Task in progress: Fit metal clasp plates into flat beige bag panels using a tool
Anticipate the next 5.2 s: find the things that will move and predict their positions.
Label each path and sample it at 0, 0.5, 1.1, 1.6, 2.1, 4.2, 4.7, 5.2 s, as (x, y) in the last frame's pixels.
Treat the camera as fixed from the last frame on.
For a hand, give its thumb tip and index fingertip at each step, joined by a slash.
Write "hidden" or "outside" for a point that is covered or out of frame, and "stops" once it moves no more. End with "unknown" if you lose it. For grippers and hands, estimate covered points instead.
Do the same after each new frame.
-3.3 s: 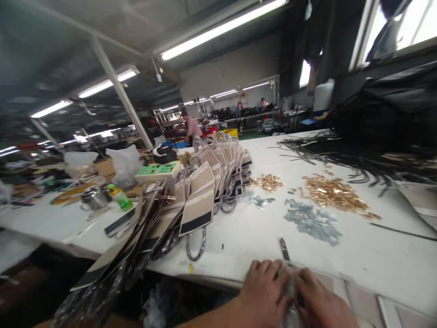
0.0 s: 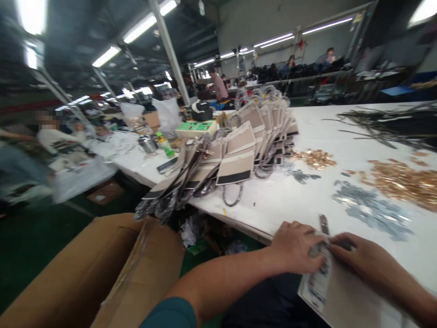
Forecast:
beige bag panel with handle: (348, 296) (349, 299) (351, 302) (378, 326) outside outside outside (361, 281)
metal hand tool: hidden hidden hidden (398, 271) (372, 234) (358, 214) (343, 224) (413, 264)

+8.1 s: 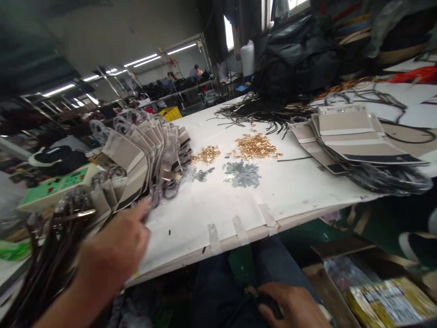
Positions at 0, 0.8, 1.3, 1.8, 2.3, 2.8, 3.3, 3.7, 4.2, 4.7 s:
beige bag panel with handle: (133, 178) (187, 277) (188, 283) (192, 281) (192, 280) (193, 280) (193, 278) (190, 280) (188, 281) (188, 283)
metal hand tool: (277, 305) (269, 246) (273, 275) (249, 239) (248, 240) (248, 239) (248, 238) (246, 239) (256, 195) (250, 184)
left hand: (159, 242)/(169, 222) (230, 250)/(224, 224) (232, 262)/(234, 244) (233, 257)/(234, 242) (239, 261)/(235, 242) (239, 259)/(236, 243) (232, 251)/(235, 242) (230, 250)/(231, 237) (233, 251)/(222, 227) (230, 252)/(223, 228)
right hand: (267, 311)/(255, 296) (249, 243)/(254, 247) (254, 271)/(263, 284) (239, 241)/(237, 232) (240, 248)/(237, 232) (239, 249)/(237, 232) (239, 246)/(238, 230) (238, 246)/(236, 232) (243, 201)/(246, 197) (245, 188)/(246, 187)

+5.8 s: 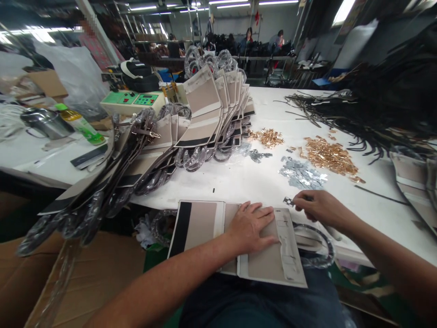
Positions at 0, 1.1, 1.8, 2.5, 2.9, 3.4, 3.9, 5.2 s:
metal hand tool: (309, 199) (304, 230) (308, 243) (324, 272) (331, 283) (312, 256) (313, 257) (316, 187)
silver clasp plate: (288, 200) (285, 237) (285, 240) stops
left hand: (280, 243)/(277, 217) (277, 226)/(277, 214) (277, 227)/(277, 214) (277, 227)/(277, 214) (277, 227)/(277, 214) (277, 226)/(277, 215) stops
right hand: (294, 201)/(298, 210) (286, 234)/(295, 242) (288, 243)/(300, 256) (289, 246)/(302, 258) (288, 246)/(301, 257) (285, 246)/(299, 256) (288, 245)/(296, 257) (304, 186)/(307, 185)

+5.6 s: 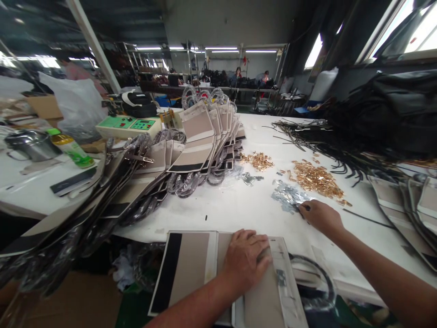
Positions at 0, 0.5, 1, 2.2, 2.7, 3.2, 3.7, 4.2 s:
metal hand tool: (307, 209) (325, 258) (298, 248) (299, 260) (297, 248) (297, 247) (301, 249) (302, 240)
small silver clasp plate: (296, 207) (284, 238) (273, 242) (279, 246) (274, 243) (276, 245) (276, 246) (279, 248)
left hand: (272, 260)/(273, 245) (273, 261)/(273, 245) (274, 261)/(274, 247) (274, 262)/(275, 245) (274, 262)/(272, 239) (275, 252)/(277, 246) stops
right hand: (301, 207)/(302, 210) (287, 237)/(295, 245) (275, 245)/(283, 252) (283, 247)/(284, 253) (275, 244)/(283, 252) (276, 242)/(286, 253) (278, 243)/(287, 251) (310, 202)/(313, 218)

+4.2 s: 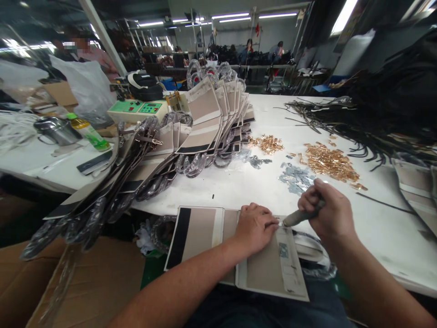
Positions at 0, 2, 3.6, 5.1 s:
beige bag panel with handle: (235, 251) (242, 258) stops
metal hand tool: (302, 215) hidden (288, 219) (290, 224)
left hand: (278, 226)/(279, 224) (275, 216)/(270, 219) stops

